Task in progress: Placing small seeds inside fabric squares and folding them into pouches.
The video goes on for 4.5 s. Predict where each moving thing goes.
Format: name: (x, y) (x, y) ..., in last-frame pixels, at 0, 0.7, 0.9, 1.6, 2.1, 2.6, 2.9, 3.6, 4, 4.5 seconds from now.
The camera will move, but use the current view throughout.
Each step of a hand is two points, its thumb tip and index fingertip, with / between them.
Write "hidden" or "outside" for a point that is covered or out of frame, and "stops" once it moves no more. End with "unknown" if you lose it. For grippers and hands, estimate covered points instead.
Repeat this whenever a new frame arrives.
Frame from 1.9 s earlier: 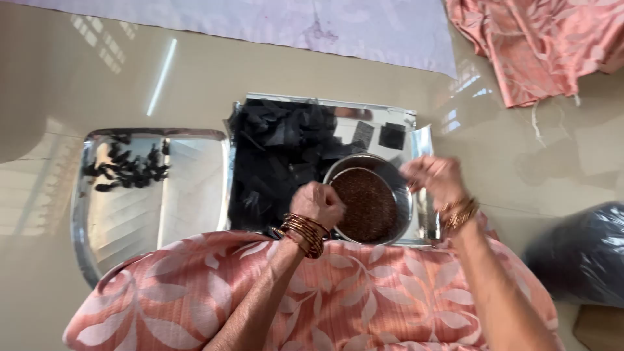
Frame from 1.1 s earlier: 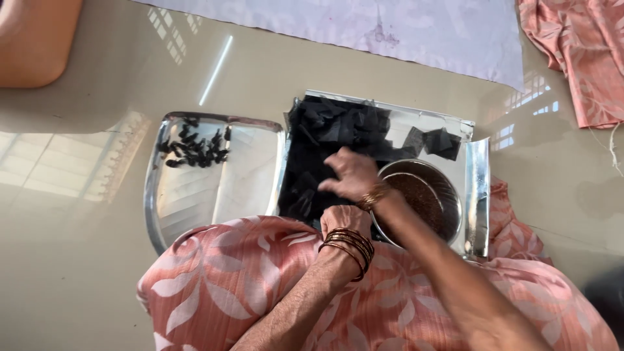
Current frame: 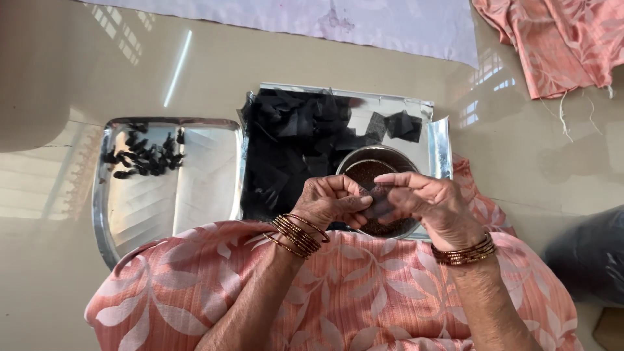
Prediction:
black fabric square: hidden hidden hidden (352, 191) (381, 168) (356, 201) (358, 190) (363, 199) (365, 201) (369, 201)
left hand: (366, 197)/(360, 197) (308, 169)/(304, 171) (279, 159)/(278, 159) (340, 189)/(342, 185) (336, 191)/(342, 200) (352, 188)/(348, 191) (353, 187)/(352, 174) (361, 191)/(364, 189) stops
right hand: (401, 188)/(383, 186) (348, 198)/(344, 192) (300, 213)/(303, 194) (369, 185)/(363, 186) (402, 172)/(394, 172) (378, 187)/(376, 186) (370, 212)/(363, 205) (366, 194)/(366, 195) (390, 186)/(394, 191) (376, 200)/(375, 195)

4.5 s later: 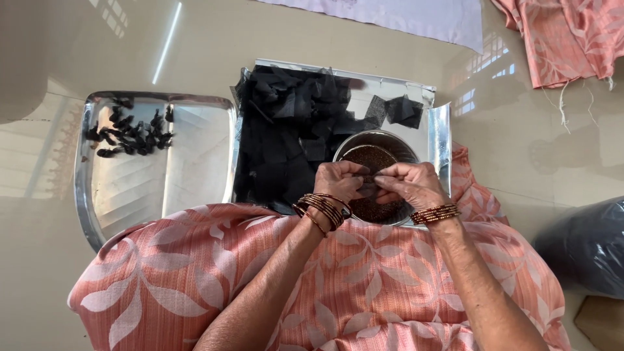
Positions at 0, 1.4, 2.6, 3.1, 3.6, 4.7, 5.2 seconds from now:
black fabric square: (369, 183) (382, 184) (381, 193) (381, 192) (373, 190) (383, 185) (383, 192)
left hand: (361, 177)/(367, 171) (364, 177)/(373, 177) (369, 186)/(368, 184) (366, 187)/(374, 181) (368, 187)/(370, 185) (378, 189)/(375, 186) (377, 193)/(371, 193)
right hand: (377, 182)/(376, 177) (399, 185)/(392, 177) (393, 188)/(391, 187) (404, 195)/(393, 187) (381, 200)/(377, 191) (389, 187)/(386, 185) (386, 186)/(392, 198)

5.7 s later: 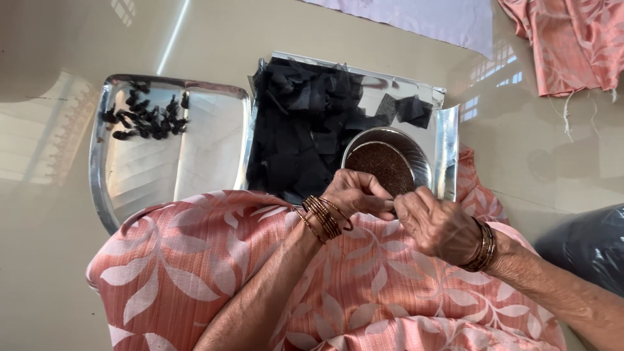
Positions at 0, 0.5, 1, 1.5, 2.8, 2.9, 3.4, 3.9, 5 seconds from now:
black fabric square: (393, 207) (393, 209) (413, 223) (401, 235) hidden hidden hidden hidden hidden
black fabric square: hidden hidden hidden hidden hidden hidden hidden (365, 148) (367, 169)
left hand: (387, 205)/(383, 200) (387, 209)/(384, 209) (398, 230)/(404, 226) (396, 238)/(397, 234) (380, 202)/(382, 202) (376, 192)/(377, 188) (181, 83)/(176, 80) (254, 93)/(243, 92) (360, 170)/(360, 165)
right hand: (413, 213)/(399, 193) (397, 225)/(397, 199) (409, 227)/(404, 229) (414, 245)/(408, 237) (401, 199)/(404, 209) (395, 183)/(401, 190) (326, 141)/(318, 139) (376, 138)/(370, 138) (396, 175)/(395, 181)

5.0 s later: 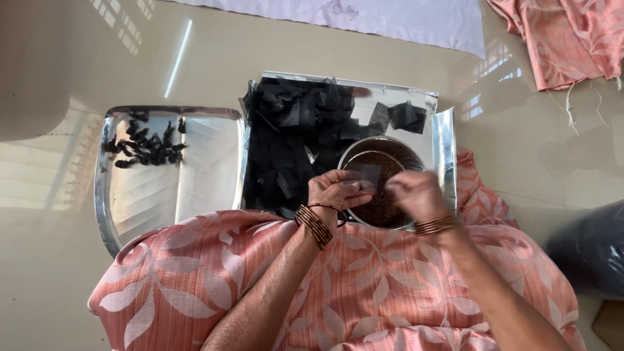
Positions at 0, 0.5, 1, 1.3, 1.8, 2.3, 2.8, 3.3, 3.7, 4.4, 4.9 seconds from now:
black fabric square: (364, 178) (369, 189) (376, 191) (377, 188) (380, 194) (384, 197) (390, 193) (381, 191) (383, 181) (393, 181) (393, 193)
left hand: (356, 180)/(356, 175) (368, 193)/(375, 190) (363, 188)/(373, 186) (369, 194)/(376, 191) (370, 189)/(374, 191) (371, 190)/(378, 187) (376, 190)/(381, 182) (377, 187)/(374, 184) (380, 182)/(376, 175) (387, 184)/(388, 182) (384, 186)/(380, 187)
right hand: (395, 183)/(393, 189) (382, 187)/(378, 181) (390, 192)/(386, 189) (392, 190)/(391, 188) (389, 196)/(389, 194) (402, 196)/(399, 191) (400, 205)/(395, 191) (394, 202)/(386, 191) (387, 188)/(385, 171) (401, 182)/(400, 172) (404, 200)/(397, 178)

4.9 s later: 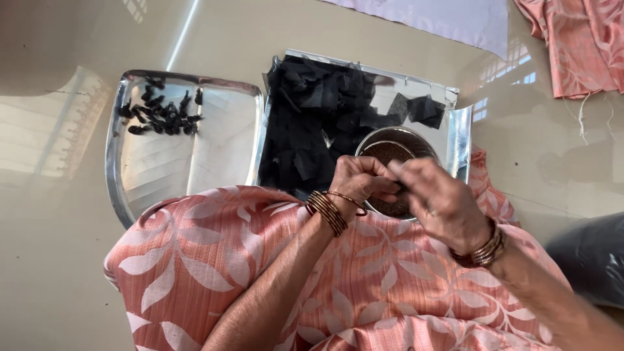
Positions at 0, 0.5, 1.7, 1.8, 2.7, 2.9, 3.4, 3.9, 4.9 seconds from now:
black fabric square: (400, 185) (409, 208) (409, 219) (409, 220) hidden hidden hidden hidden hidden
black fabric square: hidden hidden hidden hidden hidden hidden hidden (359, 149) (379, 160)
left hand: (391, 178)/(387, 178) (405, 213)/(405, 209) (406, 231)/(402, 233) (401, 221)/(402, 220) (357, 154)/(359, 148) (289, 92)/(286, 86) (131, 85)/(125, 88) (343, 142)/(343, 118) (367, 150)/(357, 151)
right hand: (411, 192)/(405, 170) (412, 204)/(413, 206) (414, 222)/(413, 225) (412, 219)/(413, 219) (374, 147)/(388, 158) (312, 103)/(318, 126) (296, 157)/(300, 158) (371, 142)/(364, 149) (395, 153)/(387, 164)

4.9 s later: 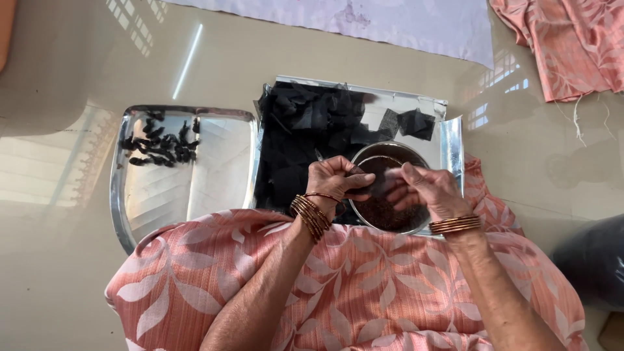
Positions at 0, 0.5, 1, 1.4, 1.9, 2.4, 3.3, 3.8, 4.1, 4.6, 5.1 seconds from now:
black fabric square: (380, 182) (388, 189) (367, 193) (366, 189) (367, 192) (373, 191) (383, 195) (382, 198) (383, 194) (384, 195) (378, 201)
left hand: (367, 173)/(357, 174) (360, 169)/(355, 167) (362, 179)/(358, 180) (359, 179)/(363, 175) (361, 183)/(366, 178) (366, 186)/(373, 180) (374, 192)/(382, 187) (372, 191)/(376, 194) (374, 191)/(374, 196) (370, 187)/(376, 184) (374, 197)/(375, 197)
right hand: (395, 174)/(389, 185) (397, 186)/(391, 185) (379, 212)/(387, 212) (392, 201)/(388, 202) (391, 180)/(403, 193) (384, 182)/(382, 182) (390, 190)/(390, 189) (394, 194)/(392, 193) (392, 196)/(391, 201) (404, 197)/(391, 193) (385, 206)/(380, 201)

